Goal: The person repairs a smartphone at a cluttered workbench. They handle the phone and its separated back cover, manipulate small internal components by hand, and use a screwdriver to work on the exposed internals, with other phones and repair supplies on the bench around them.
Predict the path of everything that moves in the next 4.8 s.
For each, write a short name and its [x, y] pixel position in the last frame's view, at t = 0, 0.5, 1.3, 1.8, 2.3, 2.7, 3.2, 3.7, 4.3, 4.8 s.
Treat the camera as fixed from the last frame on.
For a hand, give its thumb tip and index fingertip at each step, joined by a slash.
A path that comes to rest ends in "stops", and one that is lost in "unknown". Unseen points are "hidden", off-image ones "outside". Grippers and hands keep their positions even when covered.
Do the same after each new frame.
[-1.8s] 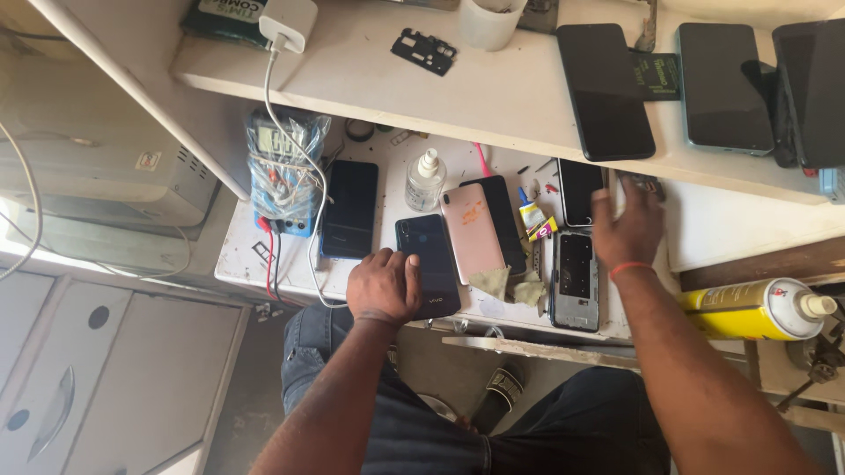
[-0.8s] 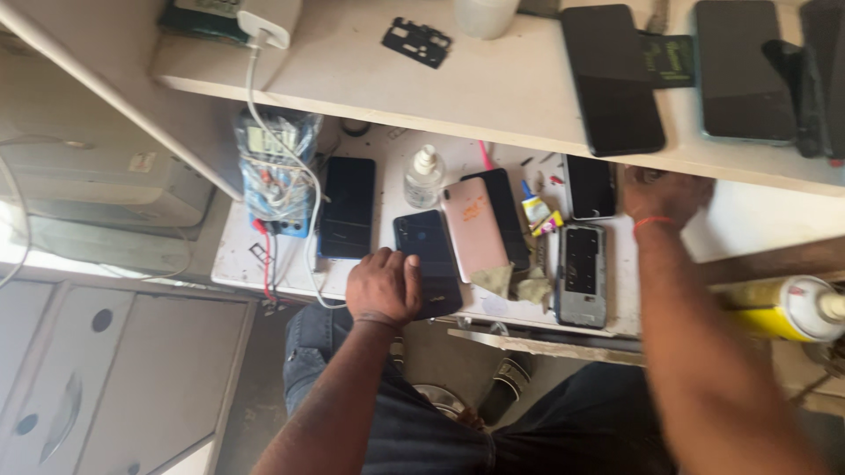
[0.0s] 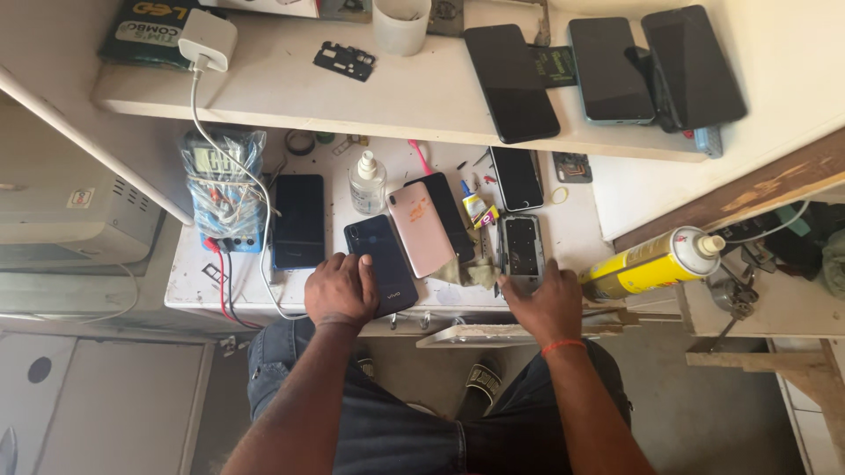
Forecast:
gray and black phone chassis: [522, 256] [520, 253] [562, 187] [568, 167] stops
pink and black phone stack with cloth: [425, 228] [425, 228] [425, 228] [425, 228] [425, 228] [425, 228] [423, 227] [422, 220] [540, 256] [538, 242]
right hand: [500, 279]/[545, 266] [497, 282]/[534, 276] [577, 208]/[569, 202] [590, 150]/[581, 152] [583, 168]/[576, 172] [582, 177]/[577, 180] [426, 249]/[464, 214] [425, 234]/[442, 227] [541, 272]/[545, 270] [535, 258]/[555, 257]

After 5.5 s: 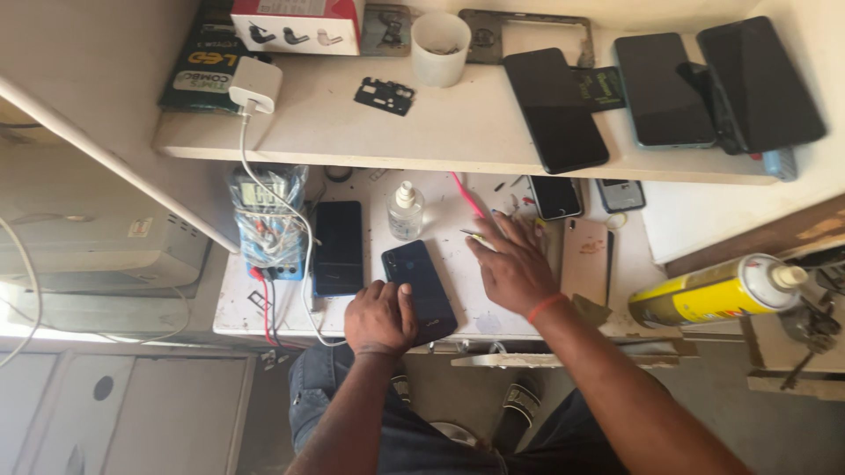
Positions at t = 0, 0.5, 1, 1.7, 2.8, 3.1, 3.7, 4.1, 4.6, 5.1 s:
dark blue smartphone body: [420, 292] [420, 292] [420, 292] [419, 288] [441, 282] stops
dark blue phone back cover: [420, 292] [420, 292] [420, 292] [420, 286] [465, 253] [463, 252] [455, 260] [446, 271] stops
small clear spray bottle: [405, 212] [405, 212] [376, 195] stops
pink toothbrush: [469, 199] [493, 200] stops
yellow-green pry tool: [479, 240] [497, 244] [516, 248] stops
thin metal tool: [547, 247] [542, 269] stops
left hand: [406, 287]/[399, 299] [405, 287]/[398, 300] [401, 286]/[393, 300] [417, 320]/[412, 327] [400, 290]/[404, 288] [399, 286]/[404, 286] [400, 291]/[402, 284] [389, 286]/[389, 267] [387, 270]/[393, 260] [384, 278]/[392, 260]
right hand: [485, 264]/[475, 242] [428, 243]/[445, 189] [373, 217]/[386, 179] [430, 331]/[452, 285] [490, 268]/[501, 284] [489, 267]/[498, 281] [479, 285]/[482, 280] [458, 315]/[470, 282] [449, 329]/[455, 301] [446, 336]/[453, 295]

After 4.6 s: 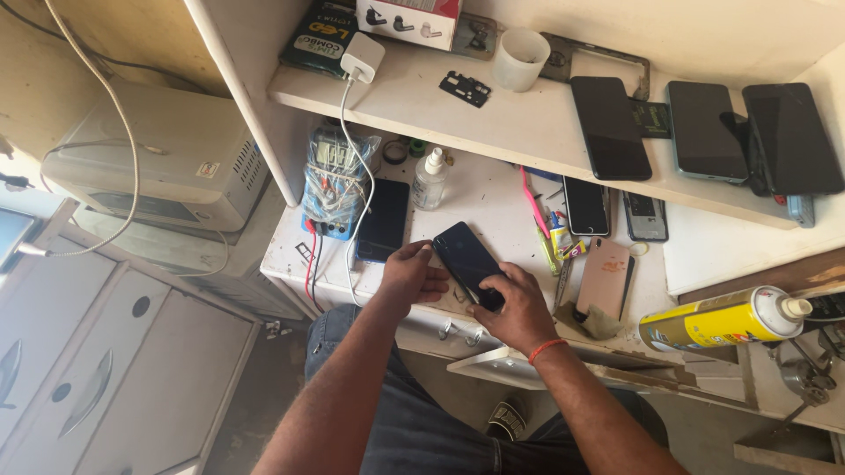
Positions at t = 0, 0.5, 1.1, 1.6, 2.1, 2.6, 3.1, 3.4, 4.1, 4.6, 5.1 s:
dark blue smartphone body: [469, 267] [470, 270] [481, 256] [475, 274] [470, 297] [486, 327] [489, 327] [491, 329] [489, 333] [480, 323] [476, 330]
dark blue phone back cover: [471, 264] [471, 268] [481, 255] [475, 274] [473, 298] [490, 332] [493, 332] [495, 334] [493, 338] [483, 327] [475, 334]
left hand: [427, 250]/[431, 244] [423, 257]/[431, 244] [428, 251]/[432, 247] [465, 263]/[461, 259] [496, 312]/[484, 268] [498, 366]/[526, 287] [501, 365]/[528, 295] [502, 365]/[527, 299] [501, 368]/[514, 316] [487, 278]/[501, 315] [486, 316]/[488, 333]
right hand: [475, 311]/[485, 287] [474, 315]/[486, 280] [495, 286]/[503, 273] [479, 297]/[478, 294] [498, 320]/[517, 295] [520, 318]/[545, 289] [520, 319]/[551, 291] [525, 320]/[547, 292] [541, 323]/[546, 310] [506, 330]/[518, 296] [496, 324]/[490, 318]

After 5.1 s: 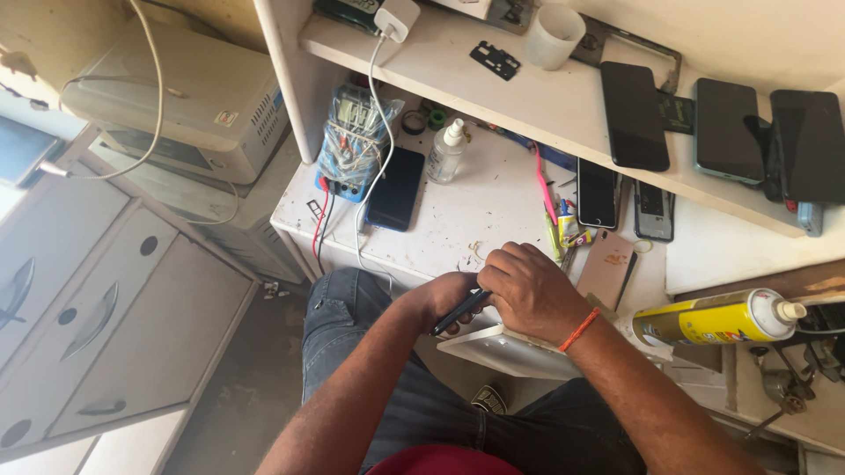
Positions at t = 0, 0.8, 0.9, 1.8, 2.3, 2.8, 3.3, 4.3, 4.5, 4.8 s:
dark blue smartphone body: [473, 302] [482, 288] [482, 289] [485, 283] [462, 279] [468, 287] [475, 285] [479, 283] stops
dark blue phone back cover: [473, 303] [484, 291] [485, 292] [487, 285] [463, 280] [470, 289] [476, 286] [480, 284] stops
left hand: [484, 290]/[484, 306] [491, 291]/[495, 295] [491, 290]/[498, 293] [490, 282]/[501, 259] [469, 239]/[491, 272] [480, 247]/[513, 284] [478, 245]/[512, 279] [475, 238]/[514, 278] [472, 233]/[511, 267] [471, 231]/[513, 263]
right hand: [494, 294]/[490, 288] [476, 304]/[453, 290] [471, 308]/[450, 290] [454, 317]/[444, 312] [495, 252]/[508, 222] [494, 271]/[512, 245] [500, 262]/[524, 258] [507, 246]/[517, 255] [506, 236]/[508, 253] [503, 238]/[508, 261]

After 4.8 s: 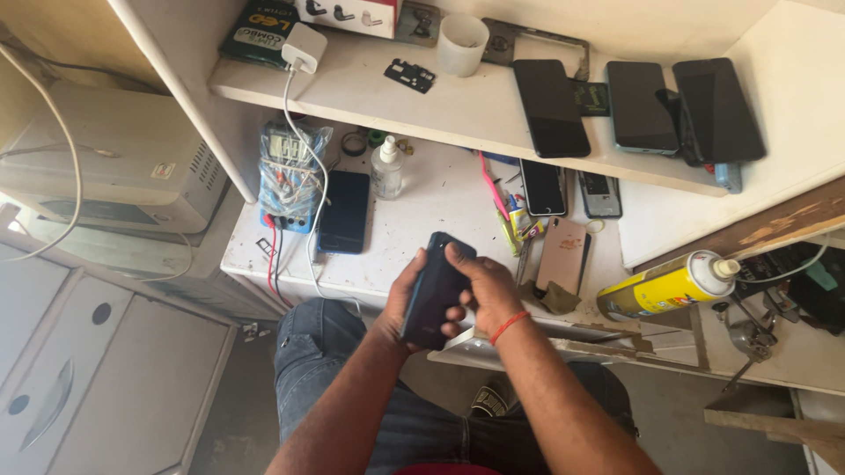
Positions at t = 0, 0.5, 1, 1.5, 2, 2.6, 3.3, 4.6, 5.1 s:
dark blue smartphone body: [437, 290] [445, 265] [433, 247] [428, 246] [424, 250] [413, 246] [414, 247] [423, 244] [426, 245]
dark blue phone back cover: [438, 292] [446, 267] [437, 259] [436, 255] [432, 258] [424, 252] [426, 245] [470, 231] [464, 232]
left hand: [418, 246]/[465, 270] [421, 226]/[463, 244] [404, 218]/[442, 229] [396, 221]/[429, 223] [392, 223]/[427, 227] [381, 221]/[421, 221] [390, 224]/[423, 223] [415, 226]/[433, 230] [429, 233]/[434, 229]
right hand: [452, 247]/[463, 268] [457, 225]/[463, 251] [442, 230]/[442, 243] [436, 227]/[456, 270] [432, 231]/[451, 272] [441, 259]/[451, 275] [444, 262]/[454, 255] [481, 248]/[475, 247] [464, 233]/[478, 211]

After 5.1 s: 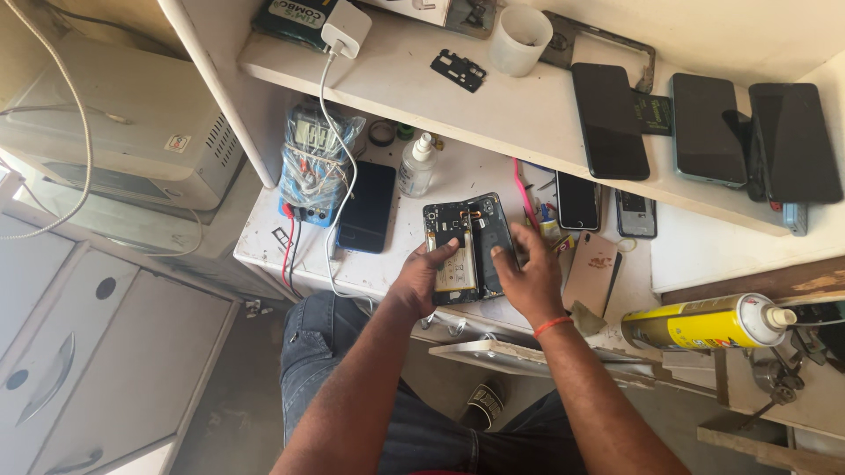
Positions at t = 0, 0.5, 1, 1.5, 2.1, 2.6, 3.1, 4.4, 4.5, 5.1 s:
dark blue smartphone body: [452, 253] [453, 254] [454, 254] [454, 254] [453, 255] [450, 257] [439, 255] [403, 249] [403, 248] [416, 251]
dark blue phone back cover: [494, 245] [493, 246] [493, 247] [492, 247] [494, 248] [499, 251] [510, 262] stops
left hand: [457, 242]/[460, 237] [460, 245]/[463, 242] [461, 247]/[462, 243] [459, 246]/[462, 243] [460, 247]/[463, 243] [455, 248]/[458, 243] [440, 238]/[439, 234] [393, 231]/[399, 229] [394, 230]/[400, 229] [404, 235]/[405, 233]
right hand: [495, 246]/[512, 225] [485, 238]/[473, 226] [486, 237]/[473, 228] [486, 235]/[472, 228] [504, 229]/[493, 229] [511, 268]/[509, 270] [522, 277]/[523, 271] [454, 286]/[458, 280] [455, 285]/[455, 280] [471, 302]/[456, 280]

